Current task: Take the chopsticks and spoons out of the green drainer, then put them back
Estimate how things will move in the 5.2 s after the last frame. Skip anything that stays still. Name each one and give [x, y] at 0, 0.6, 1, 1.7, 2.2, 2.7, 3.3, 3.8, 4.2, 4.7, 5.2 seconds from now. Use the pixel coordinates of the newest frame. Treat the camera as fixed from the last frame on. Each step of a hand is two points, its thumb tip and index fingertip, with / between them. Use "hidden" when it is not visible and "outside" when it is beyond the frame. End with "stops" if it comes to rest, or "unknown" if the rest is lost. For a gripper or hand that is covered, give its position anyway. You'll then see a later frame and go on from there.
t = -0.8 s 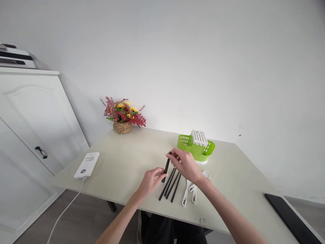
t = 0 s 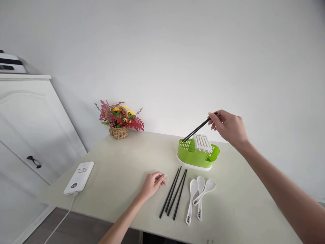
pair of black chopsticks: [199, 127] [190, 140] [192, 138] stops
pair of black chopsticks: [171, 192] [171, 192] [171, 192] [172, 190] [169, 178] [168, 175] [160, 170] [162, 171] [162, 170] [171, 169] [184, 125]
left hand: [166, 175]/[167, 181] [164, 177]/[165, 184] [165, 177]/[166, 184] [176, 188]/[172, 188] [168, 185]/[168, 188] [171, 172]/[168, 173] [157, 165]/[159, 165] [164, 170]/[164, 171] [164, 171]/[165, 171] [161, 156]/[160, 156] [179, 117]/[174, 118]
right hand: [209, 115]/[210, 123] [191, 129]/[194, 133] [196, 127]/[199, 125] [219, 199]/[215, 199] [215, 203]/[210, 205] [187, 204]/[183, 202] [179, 190]/[173, 198] [178, 187]/[170, 190] [179, 187]/[170, 190] [192, 189]/[182, 194] [234, 188]/[225, 187]

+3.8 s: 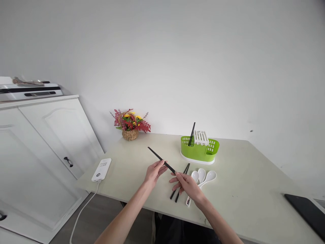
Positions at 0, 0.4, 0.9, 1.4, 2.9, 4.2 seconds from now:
pair of black chopsticks: [162, 161] [162, 160] [169, 158] [177, 123] [189, 135] [189, 135]
pair of black chopsticks: [181, 181] [181, 181] [181, 181] [181, 181] [179, 179] [172, 164]
left hand: [165, 161]/[166, 161] [165, 161]/[166, 161] [162, 149]/[162, 150] [175, 116]/[172, 118] [182, 176]/[182, 175] [172, 160]/[173, 159]
right hand: [175, 172]/[170, 176] [176, 171]/[171, 176] [186, 172]/[180, 178] [227, 175]/[223, 176] [223, 182]/[221, 182] [181, 176]/[179, 185]

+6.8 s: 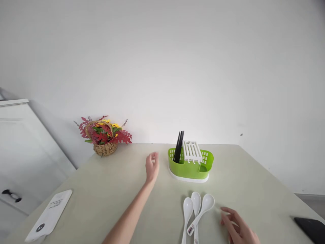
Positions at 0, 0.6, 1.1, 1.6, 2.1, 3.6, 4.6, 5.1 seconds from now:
white plastic spoon: [202, 212] [196, 188] [191, 165] [176, 158] [181, 165] stops
white plastic spoon: [196, 213] [196, 213] [196, 213] [196, 213] [196, 213] [198, 216] [175, 154] [174, 157]
left hand: [160, 153]/[158, 154] [134, 217]/[137, 226] [135, 219]/[137, 230] [137, 217]/[139, 228] [139, 216]/[141, 226] [141, 216]/[143, 225] [140, 218]/[140, 229] [140, 218]/[140, 229]

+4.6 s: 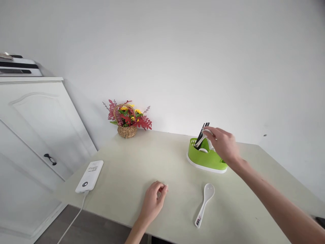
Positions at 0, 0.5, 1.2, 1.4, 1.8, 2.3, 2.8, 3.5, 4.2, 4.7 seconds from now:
white plastic spoon: [204, 137] [200, 142] [195, 146] stops
white plastic spoon: [205, 203] [205, 203] [205, 203] [205, 203] [206, 165] [194, 137] [188, 142] [231, 137] stops
green cutlery drainer: [209, 156] [209, 156] [209, 156] [209, 156] [209, 156] [209, 156] [209, 156] [211, 155] [232, 151] [243, 154]
right hand: [205, 132]/[203, 130] [195, 146]/[195, 147] [213, 185]/[215, 181] [209, 191]/[208, 191] [217, 151]/[217, 156] [200, 130]/[201, 133] [193, 142]/[193, 143] [209, 145]/[213, 136] [233, 139]/[236, 132] [251, 144]/[257, 136]

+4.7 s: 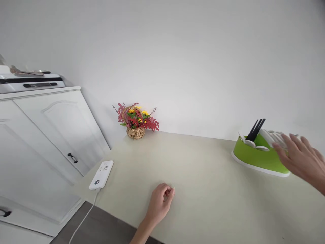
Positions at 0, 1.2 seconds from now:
left hand: [174, 190]/[173, 199] [161, 205]/[161, 214]
right hand: [273, 146]/[281, 136] [237, 205]/[238, 189]

